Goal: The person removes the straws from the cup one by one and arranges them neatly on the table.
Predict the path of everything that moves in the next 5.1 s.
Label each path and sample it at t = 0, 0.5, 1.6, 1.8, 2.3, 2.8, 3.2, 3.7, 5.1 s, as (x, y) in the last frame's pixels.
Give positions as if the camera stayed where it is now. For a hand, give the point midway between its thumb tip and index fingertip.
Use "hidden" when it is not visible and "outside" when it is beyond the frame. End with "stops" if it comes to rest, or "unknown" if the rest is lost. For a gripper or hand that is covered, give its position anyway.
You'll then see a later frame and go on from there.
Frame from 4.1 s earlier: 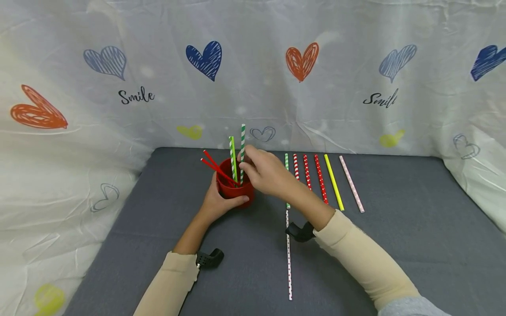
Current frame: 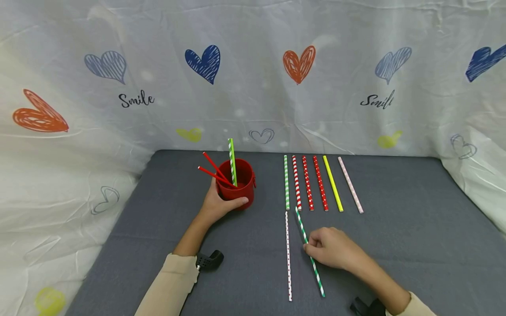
right hand: (309, 251) (313, 256) (308, 251) (307, 252) (305, 249) (305, 246) (302, 229) (284, 222) (238, 169)

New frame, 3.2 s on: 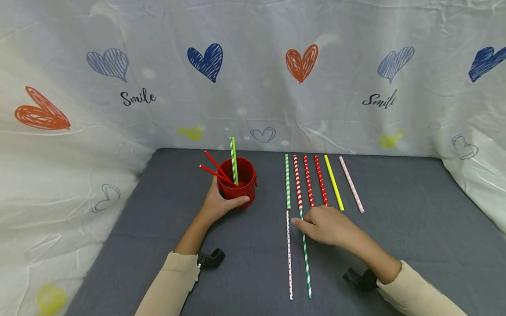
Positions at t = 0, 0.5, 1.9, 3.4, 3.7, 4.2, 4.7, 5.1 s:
light green and white striped straw: (233, 162) (233, 162) (233, 162) (228, 160) (229, 162) (237, 155) (244, 147) (249, 140)
right hand: (304, 228) (285, 220) (239, 168) (235, 172) (232, 171) (237, 166) (240, 153) (243, 145)

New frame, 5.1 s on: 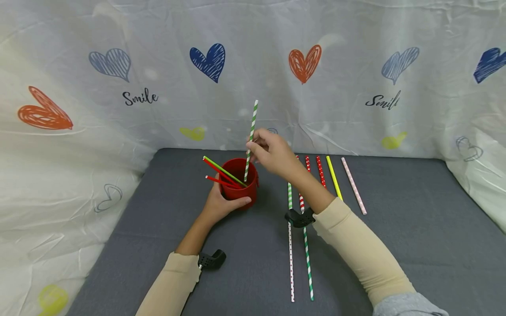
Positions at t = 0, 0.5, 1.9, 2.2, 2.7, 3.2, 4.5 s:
light green and white striped straw: (251, 140) (251, 142) (259, 181) (264, 186) (267, 192) (275, 202) (312, 237)
right hand: (245, 146) (245, 146) (255, 181) (258, 185) (262, 192) (270, 202) (308, 237)

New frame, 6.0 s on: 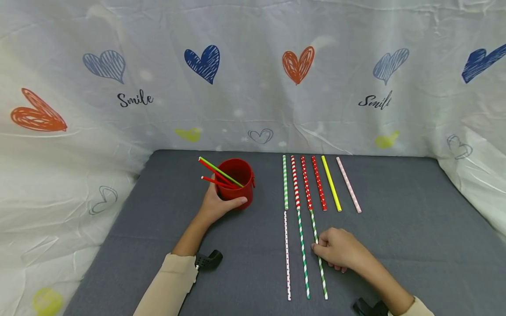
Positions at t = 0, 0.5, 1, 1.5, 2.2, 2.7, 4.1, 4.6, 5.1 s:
right hand: (317, 252) (316, 253) (316, 254) (316, 245) (294, 218) (260, 193) (227, 180) (226, 182) (225, 178)

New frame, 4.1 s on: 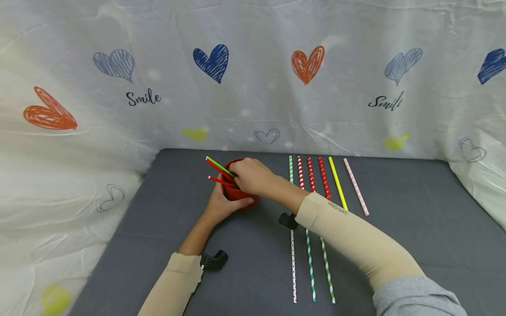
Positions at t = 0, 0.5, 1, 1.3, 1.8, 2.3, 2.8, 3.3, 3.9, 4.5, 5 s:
solid lime green straw: (226, 172) (226, 173) (226, 168) (229, 163) (236, 155) (243, 148) (252, 148) (261, 163) (274, 182) (293, 202) (308, 222)
right hand: (233, 180) (233, 182) (231, 178) (232, 173) (235, 166) (238, 157) (246, 157) (256, 165) (270, 173) (286, 188) (300, 219)

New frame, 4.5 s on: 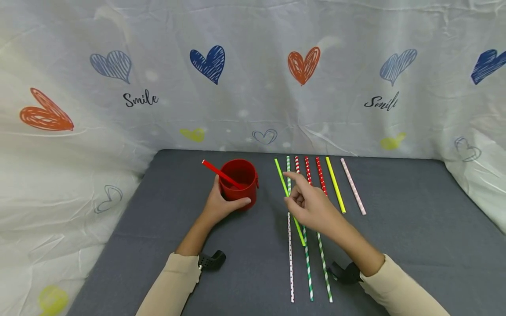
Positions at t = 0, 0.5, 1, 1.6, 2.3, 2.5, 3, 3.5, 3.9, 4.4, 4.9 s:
solid lime green straw: (289, 202) (305, 221) (321, 235) (336, 249) (340, 258) stops
right hand: (283, 188) (297, 218) (316, 231) (330, 243) (334, 251) (333, 251) (334, 245) (326, 238) (310, 227) (277, 206) (238, 190)

